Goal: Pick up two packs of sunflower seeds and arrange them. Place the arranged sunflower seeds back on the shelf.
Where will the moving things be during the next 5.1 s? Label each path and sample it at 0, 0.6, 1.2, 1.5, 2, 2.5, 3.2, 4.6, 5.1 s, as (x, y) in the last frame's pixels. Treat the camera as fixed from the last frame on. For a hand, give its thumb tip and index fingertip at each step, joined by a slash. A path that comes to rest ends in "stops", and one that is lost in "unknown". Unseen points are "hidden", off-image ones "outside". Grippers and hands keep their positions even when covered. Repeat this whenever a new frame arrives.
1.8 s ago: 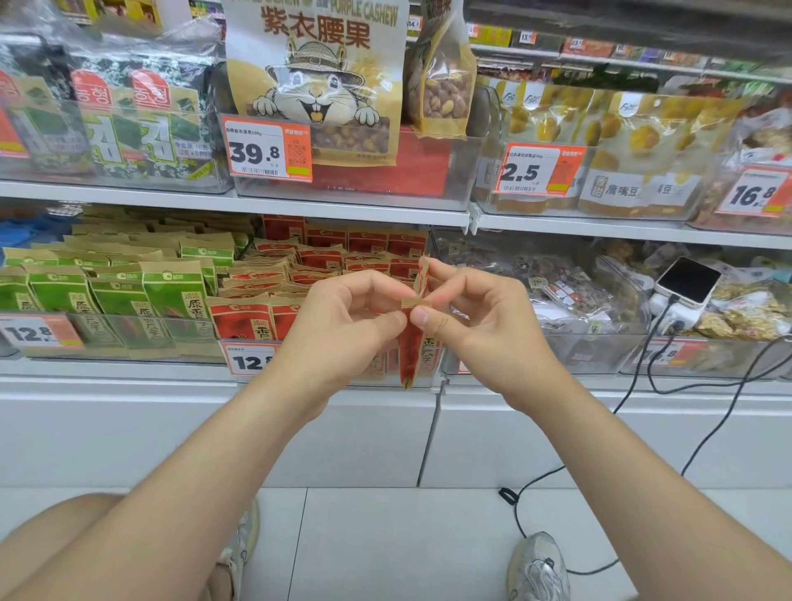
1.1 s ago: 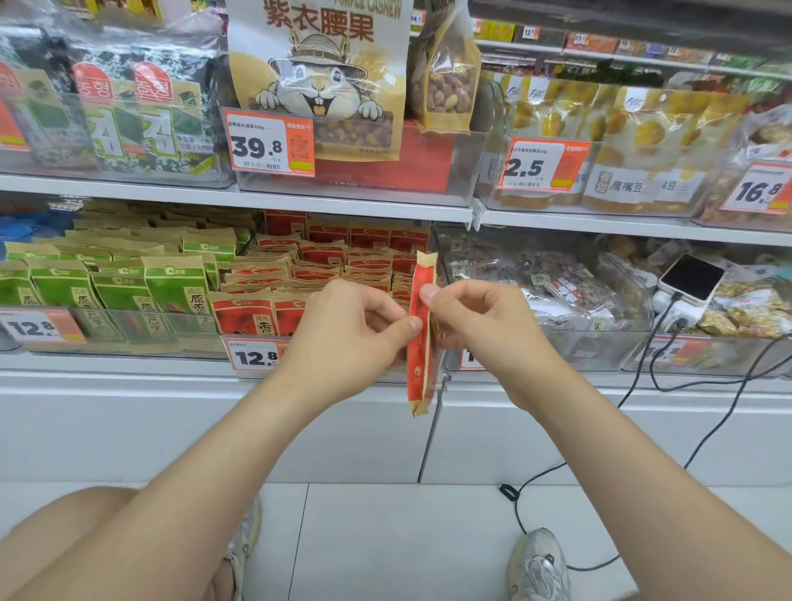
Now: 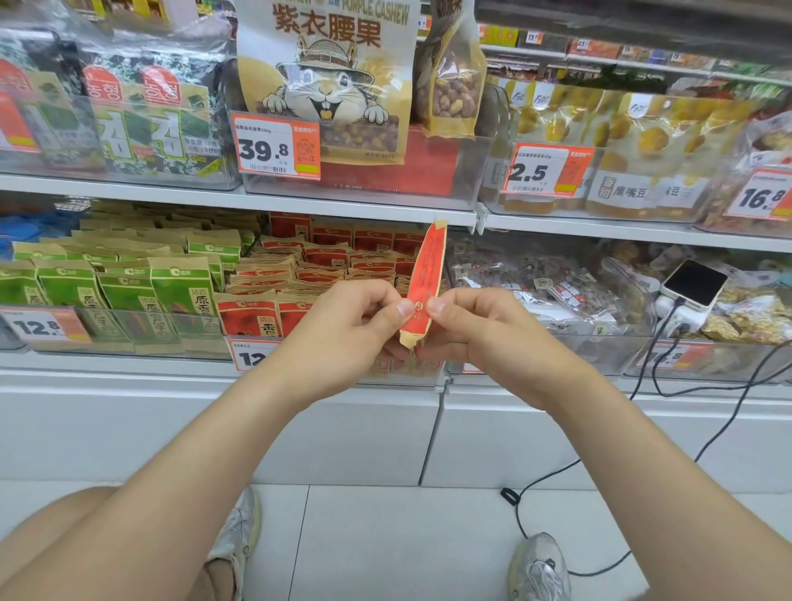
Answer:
red sunflower seed packs: (423, 288) (420, 282) (371, 311) (375, 316) (391, 328) (475, 267) (447, 263) (418, 278) hidden
left hand: (407, 304)/(406, 331) (407, 294)/(406, 326) (369, 268)/(368, 274) (352, 255)/(383, 270) (382, 277)/(398, 298) (380, 273)/(403, 276) (390, 273)/(409, 293) (403, 261)/(406, 267) (407, 261)/(409, 261)
right hand: (428, 304)/(420, 334) (423, 322)/(424, 344) (400, 366)/(410, 386) (403, 379)/(413, 393) (420, 340)/(414, 340) (455, 273)/(463, 258) (455, 275)/(457, 252) (446, 287)/(429, 296) (456, 290)/(443, 291)

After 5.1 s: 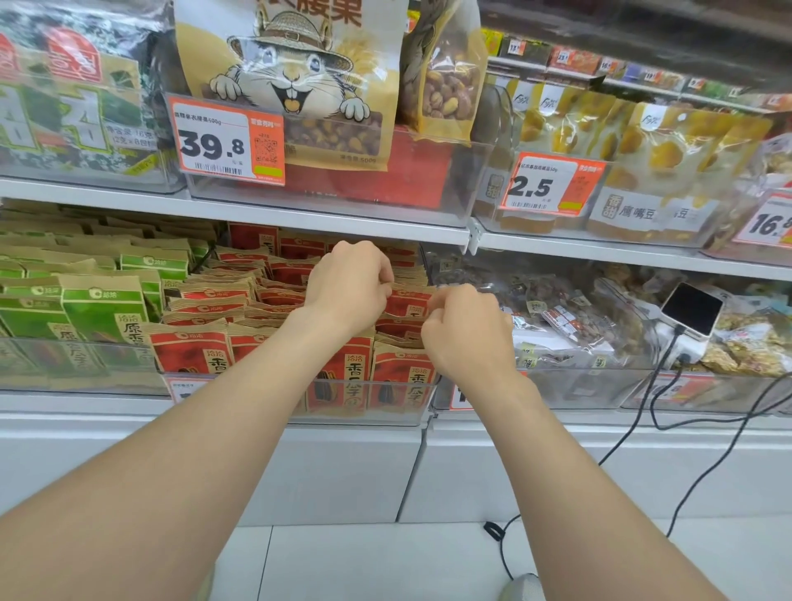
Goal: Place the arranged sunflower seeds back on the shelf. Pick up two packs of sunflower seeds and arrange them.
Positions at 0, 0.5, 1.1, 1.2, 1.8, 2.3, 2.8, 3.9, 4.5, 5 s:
red sunflower seed packs: (406, 307) (424, 265) (374, 379) (371, 406) (396, 395) (400, 400) (392, 399) (407, 331) (389, 309) (377, 316)
left hand: (388, 283)/(391, 282) (385, 225)/(389, 211) (351, 306)/(369, 310) (349, 329)/(340, 306) (357, 299)/(383, 310) (392, 315)/(405, 314) (396, 313)/(407, 316) (403, 329)/(398, 385) (376, 314)/(381, 347) (350, 307)/(373, 296)
right hand: (446, 319)/(431, 319) (450, 279)/(444, 256) (418, 333)/(404, 352) (417, 361)/(405, 381) (445, 350)/(427, 372) (400, 340)/(420, 346) (402, 347)/(404, 370) (420, 316)/(403, 362) (391, 349)/(384, 381) (410, 345)/(403, 339)

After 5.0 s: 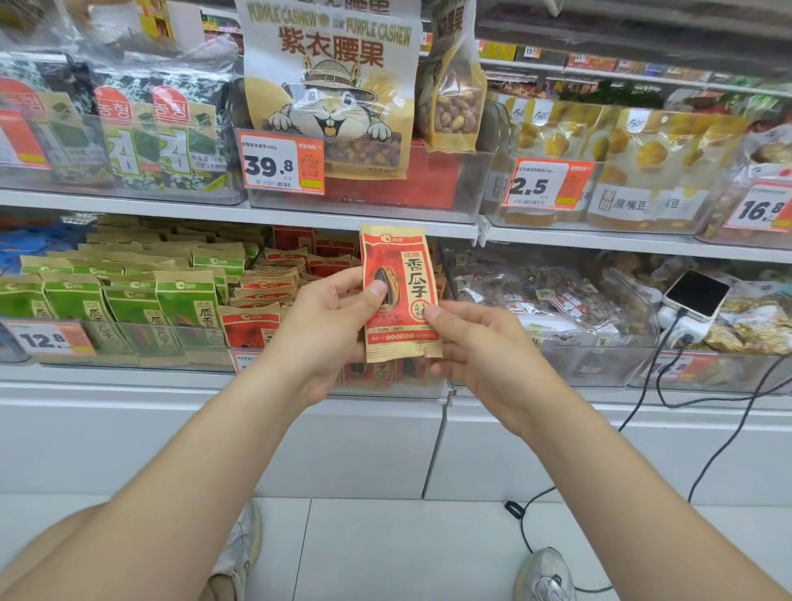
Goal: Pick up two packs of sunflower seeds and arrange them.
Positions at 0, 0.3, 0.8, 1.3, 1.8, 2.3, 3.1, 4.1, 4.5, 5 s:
red sunflower seed packs: (400, 294) (402, 310) (409, 289) (412, 291) (405, 308) (407, 311) (415, 300) (382, 383) (375, 375) (392, 357)
left hand: (379, 286)/(396, 278) (385, 286)/(359, 280) (387, 342)/(386, 279) (376, 350)/(391, 275) (412, 319)/(415, 327) (408, 322)/(417, 338) (406, 333)/(408, 353) (422, 303)/(410, 344) (395, 299)/(417, 330) (416, 322)/(398, 319)
right hand: (426, 316)/(421, 314) (422, 320)/(415, 332) (423, 347)/(422, 318) (421, 349)/(420, 315) (411, 328)/(405, 321) (416, 321)/(421, 294) (426, 337)/(429, 282) (400, 373)/(401, 375) (406, 331)/(394, 363) (412, 330)/(410, 344)

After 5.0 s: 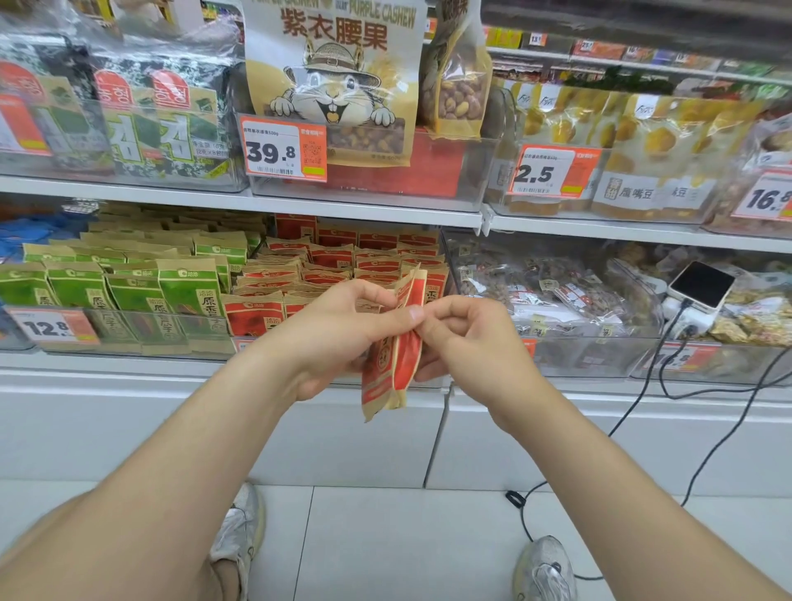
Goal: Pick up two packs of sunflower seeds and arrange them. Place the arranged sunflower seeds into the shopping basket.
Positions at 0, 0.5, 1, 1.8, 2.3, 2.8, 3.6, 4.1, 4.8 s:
red sunflower seed packs: (395, 344) (391, 341) (390, 358) (408, 339) (435, 343) (489, 317) hidden hidden hidden
left hand: (419, 310)/(401, 307) (410, 296)/(403, 308) (396, 289)/(411, 301) (391, 280)/(412, 296) (410, 302)/(424, 333) (467, 293)/(468, 322) outside unknown
right hand: (415, 317)/(413, 332) (414, 341)/(414, 345) (430, 315)/(424, 320) (425, 324)/(419, 335) (465, 321)/(455, 343) (524, 313)/(509, 324) unknown

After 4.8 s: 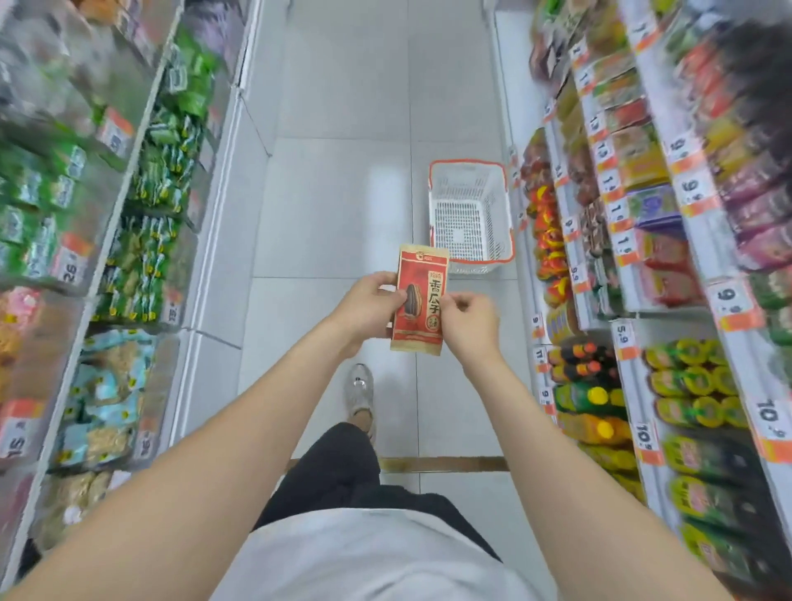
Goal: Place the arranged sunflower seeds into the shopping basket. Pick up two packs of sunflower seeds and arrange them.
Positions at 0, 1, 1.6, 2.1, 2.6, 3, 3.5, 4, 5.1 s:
red sunflower seed packs: (420, 299) (485, 134) (449, 228) (444, 227) (462, 153) hidden hidden hidden hidden
left hand: (401, 297)/(412, 290) (471, 141)/(476, 137) (431, 215)/(433, 203) (428, 220)/(434, 212) (457, 147)/(458, 155) (447, 96)/(453, 103) (410, 281)/(419, 284) (408, 575)/(417, 558) outside
right hand: (445, 301)/(433, 310) (489, 135)/(492, 134) (453, 229)/(455, 229) (451, 231)/(449, 232) (468, 146)/(463, 153) (467, 100)/(461, 110) (422, 239)/(413, 256) (371, 521)/(379, 513) outside

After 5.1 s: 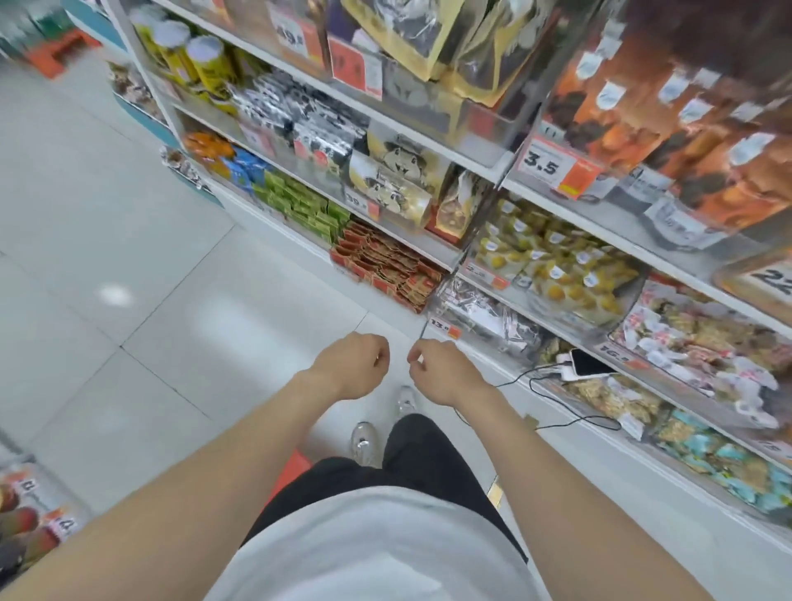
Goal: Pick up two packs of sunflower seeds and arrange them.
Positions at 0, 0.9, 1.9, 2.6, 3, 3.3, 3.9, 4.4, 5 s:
red sunflower seed packs: hidden hidden hidden hidden (422, 279) (419, 278) (388, 308) (369, 322) (371, 327)
left hand: (376, 357)/(379, 369) (394, 283)/(396, 288) (410, 298)/(404, 301) (405, 307)/(413, 284) (407, 303)/(414, 283) (407, 304)/(413, 285) (377, 286)/(383, 280) (372, 298)/(375, 302) (372, 304)/(382, 312)
right hand: (419, 363)/(411, 362) (423, 305)/(421, 294) (433, 290)/(427, 278) (434, 277)/(432, 264) (430, 280)/(427, 274) (430, 278)/(428, 271) (404, 299)/(400, 288) (385, 307)/(378, 311) (370, 321)/(373, 320)

